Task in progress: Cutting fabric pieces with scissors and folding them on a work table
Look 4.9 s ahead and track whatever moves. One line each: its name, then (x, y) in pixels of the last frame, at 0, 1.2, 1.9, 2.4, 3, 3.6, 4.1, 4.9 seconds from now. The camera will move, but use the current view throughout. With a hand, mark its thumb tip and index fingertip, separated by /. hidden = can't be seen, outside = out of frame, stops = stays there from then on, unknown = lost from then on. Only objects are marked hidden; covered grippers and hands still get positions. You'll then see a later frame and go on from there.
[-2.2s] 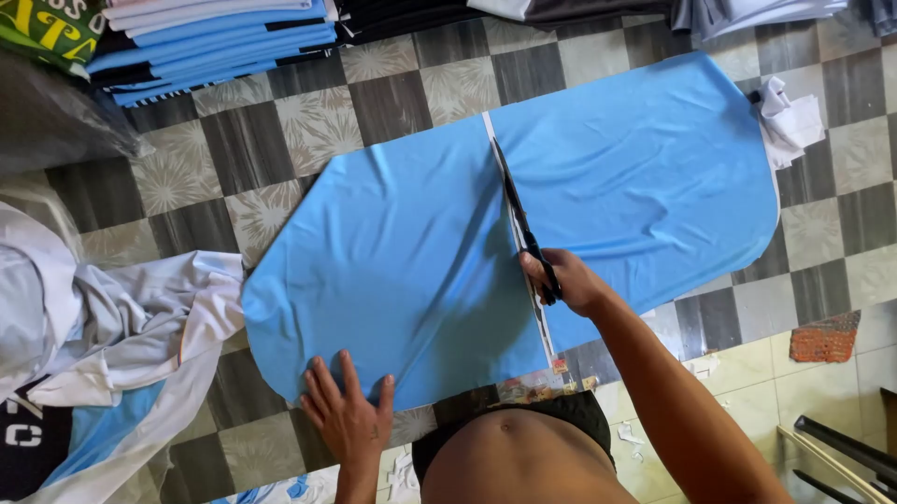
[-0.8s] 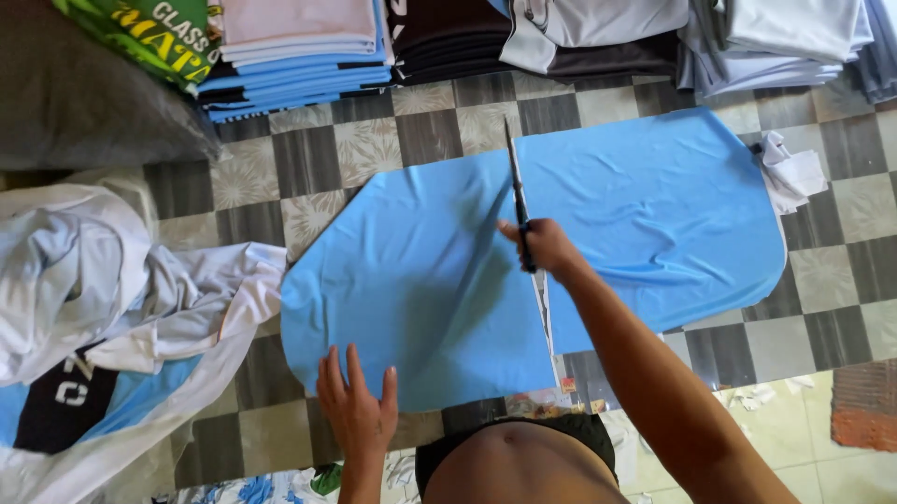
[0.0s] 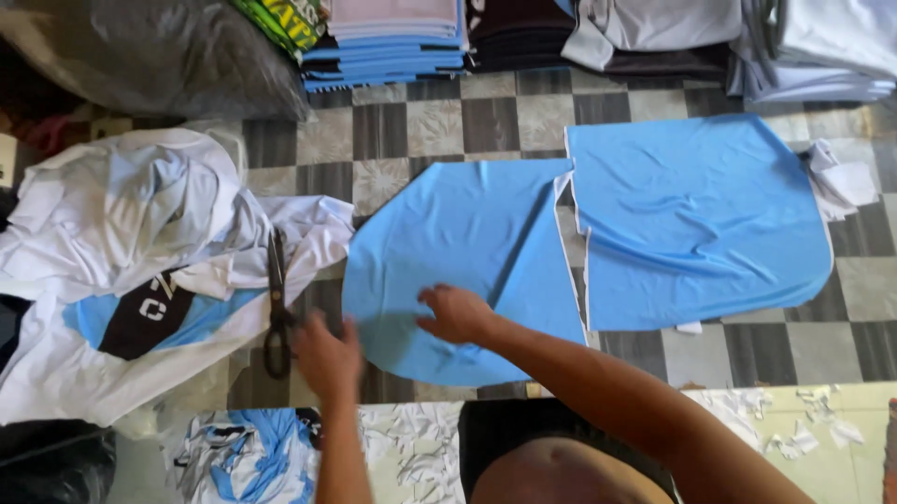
light blue fabric piece with white back: (462, 273) (599, 185) (622, 213) (633, 207) (646, 206) (643, 216) (648, 218) (526, 104)
light blue fabric piece with white back: (698, 221) (698, 221) (698, 221) (698, 221) (698, 221) (698, 221) (554, 183) (495, 156)
left hand: (347, 320)/(321, 316) (799, 254)/(795, 246) (863, 292)/(866, 259) (590, 286)/(585, 286) (600, 305)/(593, 304) (599, 325)/(593, 329) (586, 319)/(577, 319) (370, 75)/(359, 54)
right hand: (418, 319)/(422, 301) (768, 81)/(792, 98) (801, 167)/(805, 162) (794, 270)/(798, 269) (804, 269)/(803, 267) (806, 272)/(807, 269) (823, 273)/(817, 275) (862, 63)/outside

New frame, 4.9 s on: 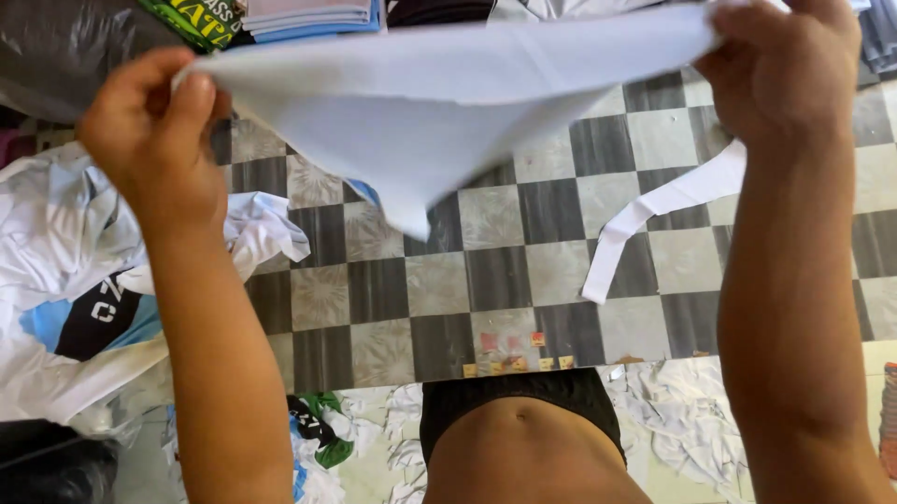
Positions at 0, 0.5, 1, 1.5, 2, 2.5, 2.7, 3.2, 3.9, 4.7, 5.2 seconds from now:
light blue fabric piece with white back: (435, 91) (451, 192) (473, 277) (478, 281) (465, 258) (466, 241) (499, 251) (470, 241) (431, 219) outside outside
light blue fabric piece with white back: (406, 147) (446, 194) (465, 271) (472, 275) (461, 256) (465, 245) (499, 256) (465, 243) (408, 205) outside hidden
white fabric scrap strip: (680, 193) (680, 193) (680, 193) (680, 193) (680, 193) (680, 193) (680, 193) (680, 193) (680, 193) (680, 193) (669, 284)
left hand: (200, 79)/(188, 58) (344, 310)/(339, 296) (331, 316)/(336, 307) (360, 239)/(343, 222) (425, 280)/(426, 254) (583, 321)/(587, 316) (595, 330)/(598, 315) (417, 276)/(397, 271) (339, 167)/(340, 148) (274, 192)/(242, 166) (306, 272)/(287, 261)
right hand: (715, 26)/outside (557, 248)/(560, 238) (604, 279)/(597, 276) (588, 259)/(602, 249) (577, 239)/(591, 232) (588, 241)/(589, 238) (607, 238)/(606, 224) (467, 192)/(484, 177) (464, 203)/(467, 204) (562, 149)/(586, 121) (618, 370)/(620, 376)

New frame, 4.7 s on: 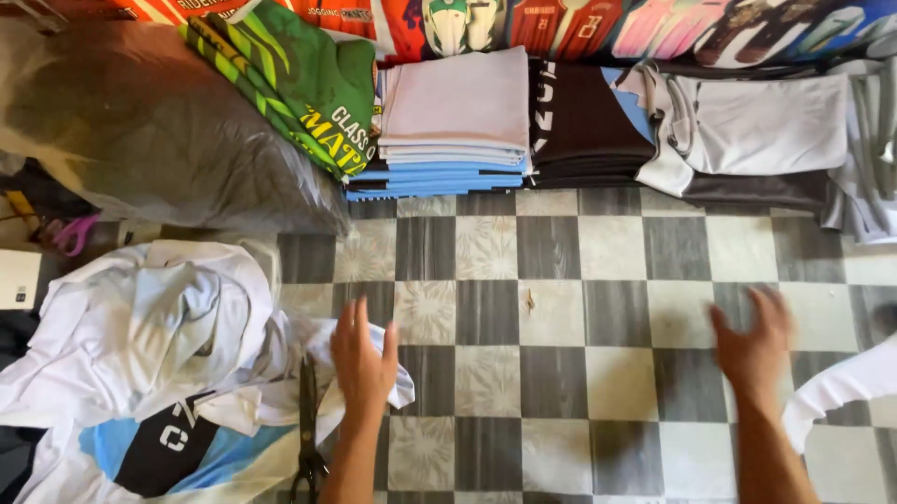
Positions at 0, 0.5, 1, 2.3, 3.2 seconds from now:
large black scissors: (308, 437) (308, 437) (311, 424) (208, 363) (261, 432)
white fabric scrap strip: (848, 385) (810, 457) hidden hidden hidden
white fabric panel with blue and black lettered print: (168, 441) (168, 441) (168, 441) hidden (581, 437)
left hand: (393, 326)/(364, 297) (416, 416)/(400, 405) (326, 450)/(305, 453) (242, 383)/(211, 379) (433, 499)/(437, 478)
right hand: (712, 308)/(749, 287) outside outside unknown

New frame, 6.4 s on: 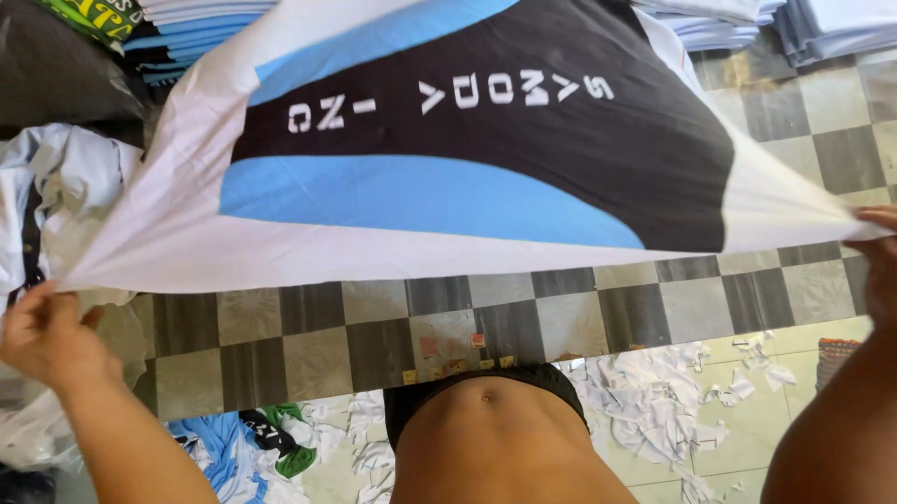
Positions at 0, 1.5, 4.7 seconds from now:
white fabric panel with blue and black lettered print: (469, 126) (445, 277) (498, 236)
left hand: (68, 297)/(55, 282) (121, 266)/(108, 260) (245, 201)/(243, 194)
right hand: (847, 230)/(850, 221) (793, 262)/(796, 254) unknown

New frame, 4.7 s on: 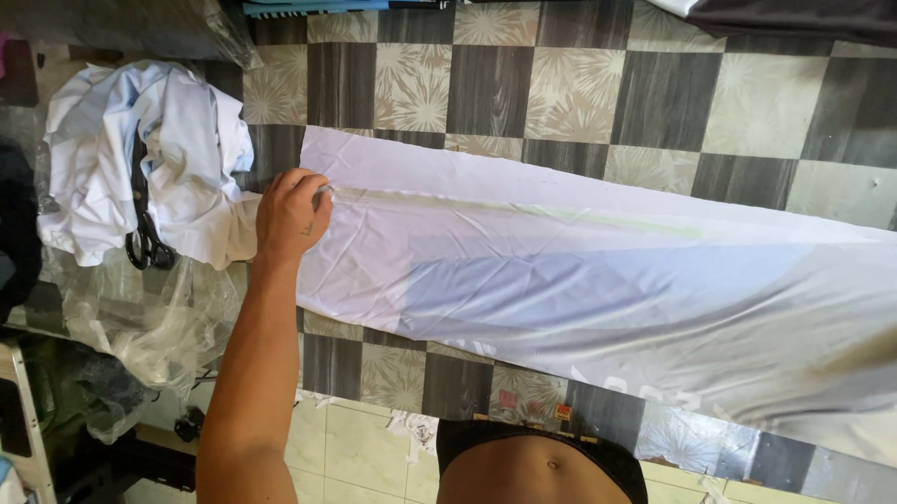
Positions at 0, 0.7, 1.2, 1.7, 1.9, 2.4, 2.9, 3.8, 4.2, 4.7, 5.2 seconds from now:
large black scissors: (142, 217) (142, 217) (142, 217) (142, 217) (142, 217) (142, 217) (142, 217) (142, 217) (142, 217) (137, 193) (302, 298)
white fabric panel with blue and black lettered print: (603, 287) (593, 278) (595, 274) (577, 275) (593, 254) (570, 253) stops
left hand: (326, 192)/(324, 185) (319, 160)/(316, 159) (313, 147)/(309, 143) (360, 205)/(339, 174) (355, 192)/(328, 159) (369, 243)/(336, 208) (348, 265)/(312, 239) (270, 284)/(239, 279) (130, 235)/(93, 220) (148, 215)/(129, 194) (317, 351)/(325, 320)

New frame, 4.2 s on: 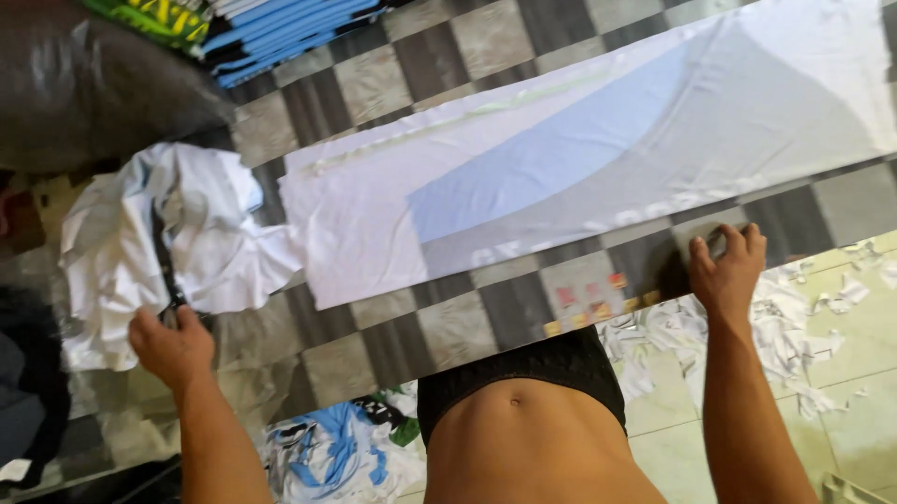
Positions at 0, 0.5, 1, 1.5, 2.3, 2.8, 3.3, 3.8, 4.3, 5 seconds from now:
large black scissors: (168, 273) (175, 273) (358, 286) (494, 331) (447, 340) (442, 330) (438, 328) (434, 314) (431, 292) (421, 266)
left hand: (181, 308)/(144, 306) (188, 296)/(163, 289) (395, 327)/(391, 299) (423, 316)/(429, 293) (354, 278)/(329, 245) stops
right hand: (698, 238)/(716, 227) (572, 285)/(599, 270) (433, 341)/(428, 319) (474, 392)/(478, 376) (448, 379)/(460, 383) (441, 360)/(452, 372) (434, 354)/(449, 371) (429, 342)/(447, 360) (426, 318)/(442, 341) (415, 291)/(435, 314)

